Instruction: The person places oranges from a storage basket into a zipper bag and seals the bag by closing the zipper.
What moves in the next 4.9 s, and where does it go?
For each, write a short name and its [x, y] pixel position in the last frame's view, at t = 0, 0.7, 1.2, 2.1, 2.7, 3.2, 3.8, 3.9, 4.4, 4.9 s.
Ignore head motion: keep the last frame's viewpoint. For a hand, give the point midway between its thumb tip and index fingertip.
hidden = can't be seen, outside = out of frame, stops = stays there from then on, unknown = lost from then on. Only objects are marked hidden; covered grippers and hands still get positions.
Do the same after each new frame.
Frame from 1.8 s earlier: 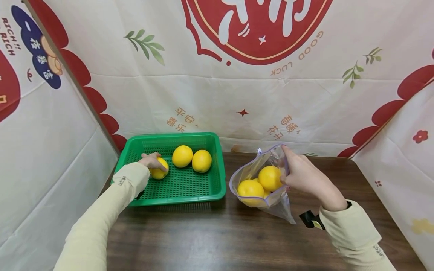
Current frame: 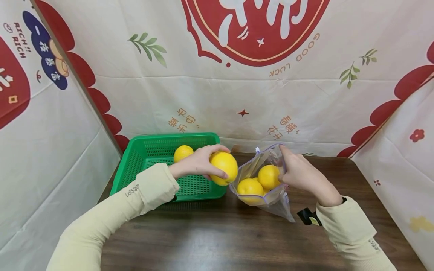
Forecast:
orange: [223, 168] [259, 180] [268, 178] stops
orange: [183, 154] [183, 154] [183, 154] [183, 154] [185, 154] [185, 155] [190, 143] [195, 143] [230, 150] [258, 162]
left hand: [236, 164] [274, 176] [247, 148] [194, 141] [196, 146] [195, 150] [200, 138] [204, 137] [237, 144] [265, 155]

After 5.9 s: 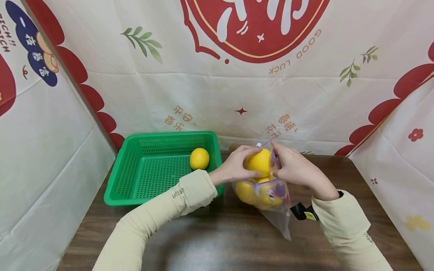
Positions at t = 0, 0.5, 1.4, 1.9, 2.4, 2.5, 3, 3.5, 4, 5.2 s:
orange: [258, 163] [280, 187] stops
orange: [199, 159] [199, 159] [199, 159] [199, 159] [200, 159] [200, 159] [200, 158] [209, 149] [242, 146] [260, 167]
left hand: [269, 161] [249, 162] [228, 146] [206, 149] [209, 154] [209, 154] [210, 154] [218, 144] [247, 141] [260, 148]
right hand: [279, 157] [291, 153] [304, 157] [304, 157] [305, 158] [305, 158] [305, 158] [303, 159] stops

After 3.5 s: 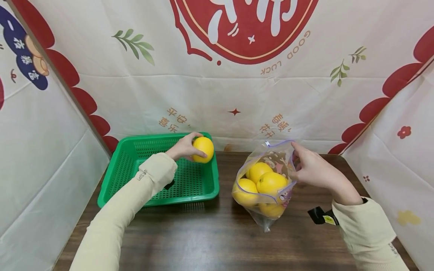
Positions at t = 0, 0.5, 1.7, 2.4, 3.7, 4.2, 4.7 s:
orange: [202, 150] [232, 146] [250, 167] [260, 177] stops
clear zipper bag with purple seal: [264, 185] [264, 185] [263, 185] [264, 184] [268, 184] [270, 170] [267, 177]
left hand: [212, 145] [240, 141] [253, 148] [262, 141] [260, 149] [253, 144] [246, 159]
right hand: [295, 158] [294, 158] [293, 157] [294, 158] [294, 204] [315, 170] [314, 157]

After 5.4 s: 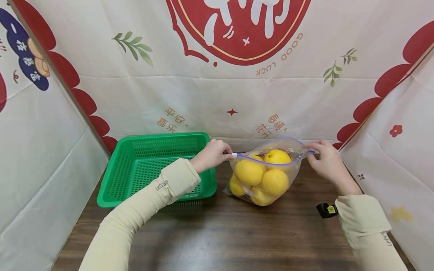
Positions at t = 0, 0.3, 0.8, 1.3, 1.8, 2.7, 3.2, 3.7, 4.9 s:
clear zipper bag with purple seal: [263, 174] [263, 174] [263, 174] [264, 175] [262, 177] [264, 178] [255, 192] [256, 194] hidden
left hand: [241, 158] [242, 157] [244, 156] [245, 153] [261, 159] [253, 157] [262, 148] [269, 163] unknown
right hand: [309, 150] [258, 149] [244, 154] [271, 153] [278, 157] [320, 163] unknown

